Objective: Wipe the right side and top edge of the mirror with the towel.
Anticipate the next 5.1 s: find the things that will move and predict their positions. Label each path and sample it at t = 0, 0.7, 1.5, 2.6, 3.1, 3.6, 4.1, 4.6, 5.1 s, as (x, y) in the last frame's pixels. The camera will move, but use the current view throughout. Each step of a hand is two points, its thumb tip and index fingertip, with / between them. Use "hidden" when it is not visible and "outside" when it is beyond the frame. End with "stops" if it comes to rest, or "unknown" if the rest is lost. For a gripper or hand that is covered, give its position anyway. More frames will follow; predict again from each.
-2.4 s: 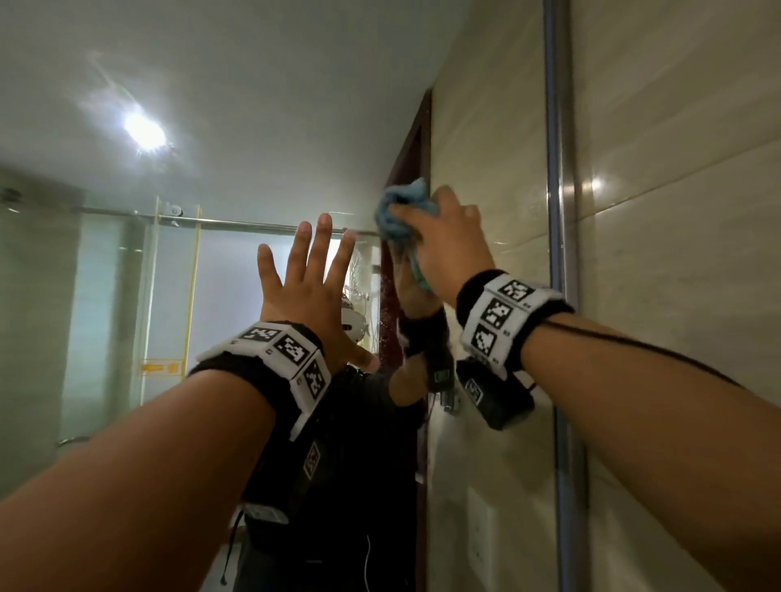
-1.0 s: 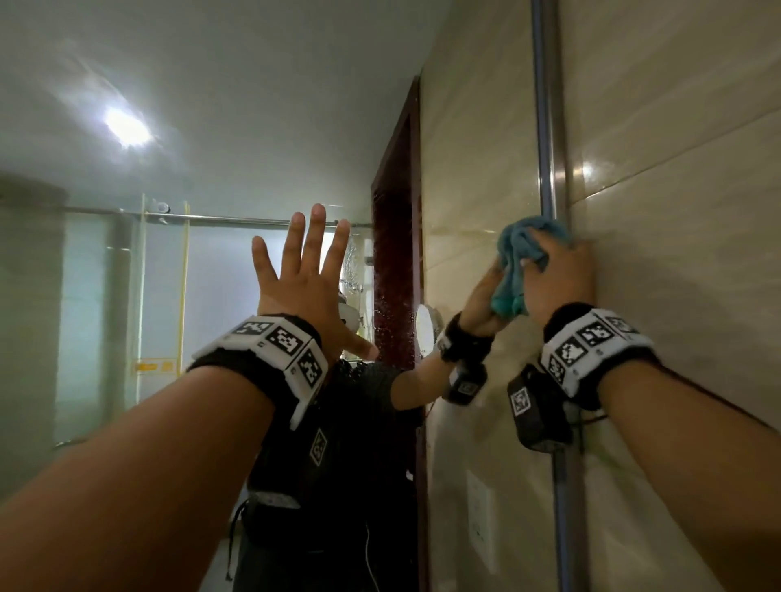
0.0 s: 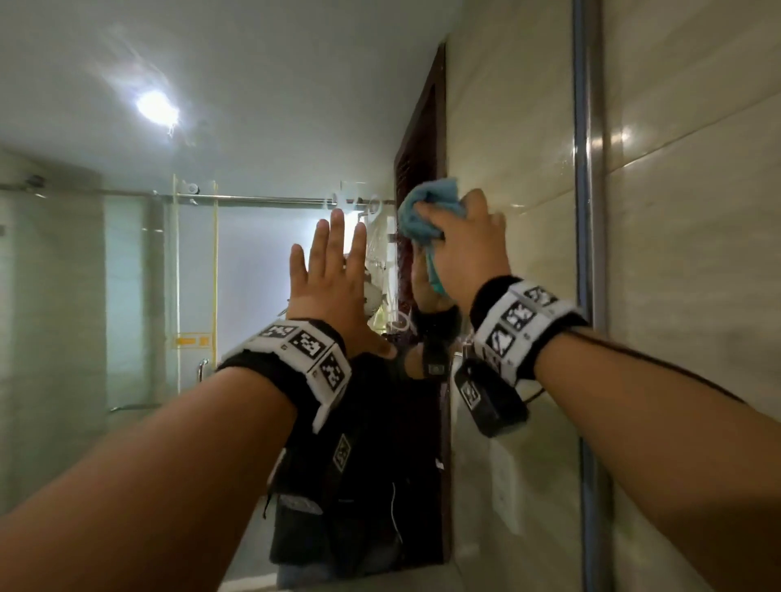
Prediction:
blue towel: (426, 211) (396, 321) (443, 290) (420, 365) (457, 335) (493, 371) (437, 307) (449, 445) outside
left hand: (401, 345)/(357, 219) (398, 351)/(354, 220) (412, 387)/(393, 263) (418, 392)/(394, 264) (418, 392)/(393, 263) (421, 395)/(394, 263) (418, 394)/(396, 265) (422, 430)/(401, 306) outside
right hand: (419, 228)/(419, 200) (414, 352)/(379, 324) (447, 320)/(420, 288) (439, 400)/(409, 375) (464, 351)/(439, 331) (496, 394)/(474, 359) (442, 336)/(421, 304) (470, 474)/(439, 453) outside

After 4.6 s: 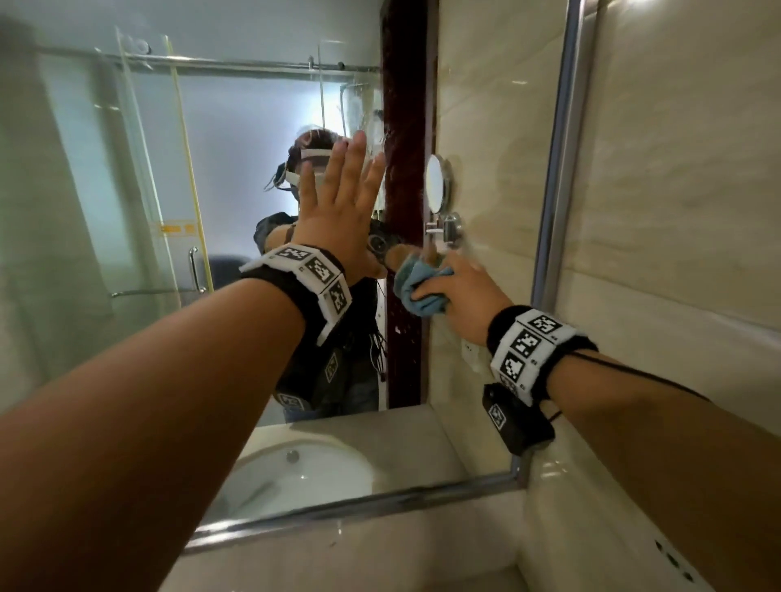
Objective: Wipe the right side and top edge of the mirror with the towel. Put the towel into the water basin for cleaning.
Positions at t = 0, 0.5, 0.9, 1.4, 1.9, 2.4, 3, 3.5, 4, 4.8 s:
blue towel: (420, 286) (396, 531) outside outside outside outside outside outside outside outside
left hand: (396, 269)/(376, 153) (390, 525)/(393, 467) outside outside outside outside outside outside outside outside
right hand: (436, 307)/(411, 293) (391, 499)/(392, 478) outside outside outside outside outside outside outside outside

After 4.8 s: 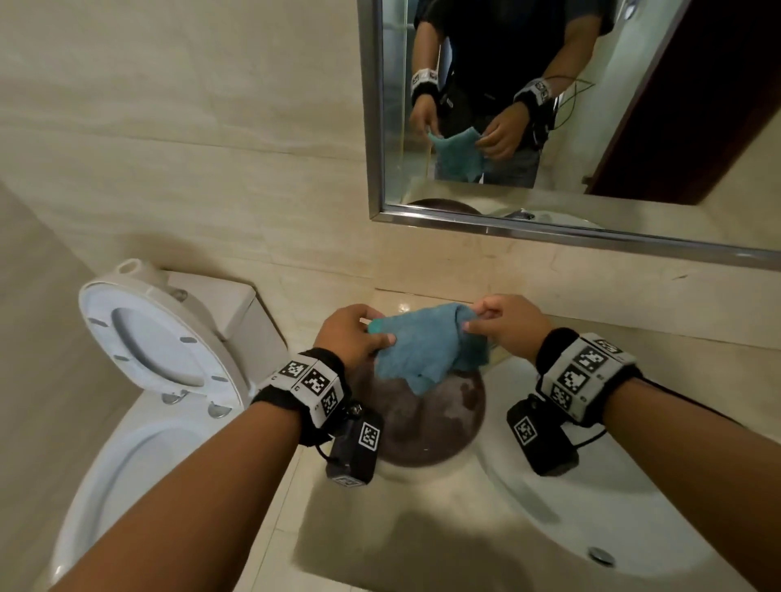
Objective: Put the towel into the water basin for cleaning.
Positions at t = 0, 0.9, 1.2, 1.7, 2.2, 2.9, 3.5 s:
blue towel: (426, 343) (436, 307) (444, 312) (426, 322) (433, 331) (429, 364) (422, 400)
left hand: (395, 337)/(385, 321) (423, 289)/(432, 288) (426, 312)/(426, 287) (400, 277)/(395, 281) (422, 342)/(405, 281) (412, 339)/(392, 313) (401, 415)/(402, 379)
right hand: (462, 324)/(462, 322) (451, 289)/(459, 267) (459, 305)/(467, 258) (452, 326)/(444, 275) (450, 317)/(439, 298) (436, 328)/(443, 320) (439, 404)/(426, 376)

